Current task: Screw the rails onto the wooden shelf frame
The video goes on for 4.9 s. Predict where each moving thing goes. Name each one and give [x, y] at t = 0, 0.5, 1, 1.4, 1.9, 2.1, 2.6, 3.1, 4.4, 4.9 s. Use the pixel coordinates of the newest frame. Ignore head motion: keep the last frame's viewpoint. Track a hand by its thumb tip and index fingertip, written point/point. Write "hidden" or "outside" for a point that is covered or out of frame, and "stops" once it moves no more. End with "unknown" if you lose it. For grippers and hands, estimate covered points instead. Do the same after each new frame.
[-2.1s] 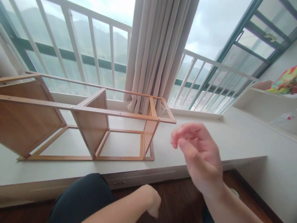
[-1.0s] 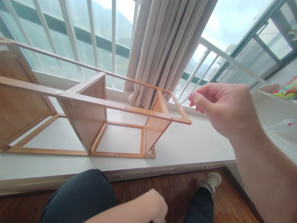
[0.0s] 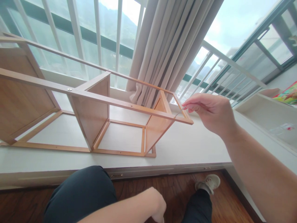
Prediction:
left hand: outside/[160, 222] outside/[159, 218] outside/[158, 221] outside/[158, 222] outside/[160, 218] outside/[160, 217] outside/[159, 217] outside/[159, 217] outside/[159, 218] outside/[158, 219]
right hand: [191, 106]/[183, 109] [190, 106]/[184, 111] [189, 106]/[185, 112] [187, 106]/[184, 111] [183, 105]/[183, 109] [183, 105]/[181, 106] [183, 105]/[184, 109] [183, 106]/[186, 110] [181, 106]/[194, 114] [180, 106]/[198, 118]

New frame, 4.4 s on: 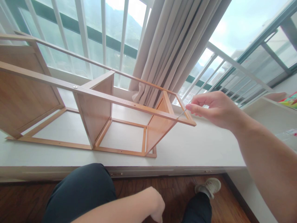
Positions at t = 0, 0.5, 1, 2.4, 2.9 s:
right hand: [185, 107]/[198, 116] [183, 106]/[202, 119] [186, 105]/[197, 117] [192, 106]/[189, 114] [192, 106]/[188, 115]

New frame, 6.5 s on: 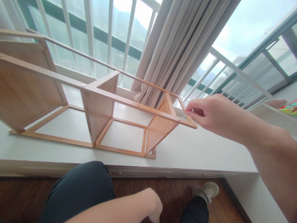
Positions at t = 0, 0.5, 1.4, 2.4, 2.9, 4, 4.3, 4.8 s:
right hand: [189, 113]/[191, 120] [187, 112]/[186, 112] [198, 113]/[187, 114] [196, 112]/[187, 114] [192, 109]/[189, 117] [188, 111]/[189, 117] [190, 111]/[189, 116] [188, 109]/[195, 118]

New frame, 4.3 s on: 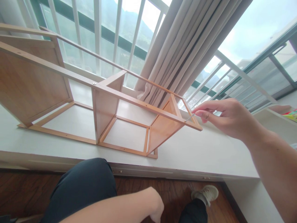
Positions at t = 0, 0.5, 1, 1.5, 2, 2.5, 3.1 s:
small metal hex key: [190, 118] [190, 118] [190, 118] [190, 118] [191, 117] [194, 107] [194, 114]
right hand: [197, 113]/[196, 118] [195, 110]/[201, 120] [195, 110]/[201, 120] [194, 109]/[209, 119] [195, 109]/[205, 121] [198, 106]/[202, 118] [205, 110]/[197, 112]

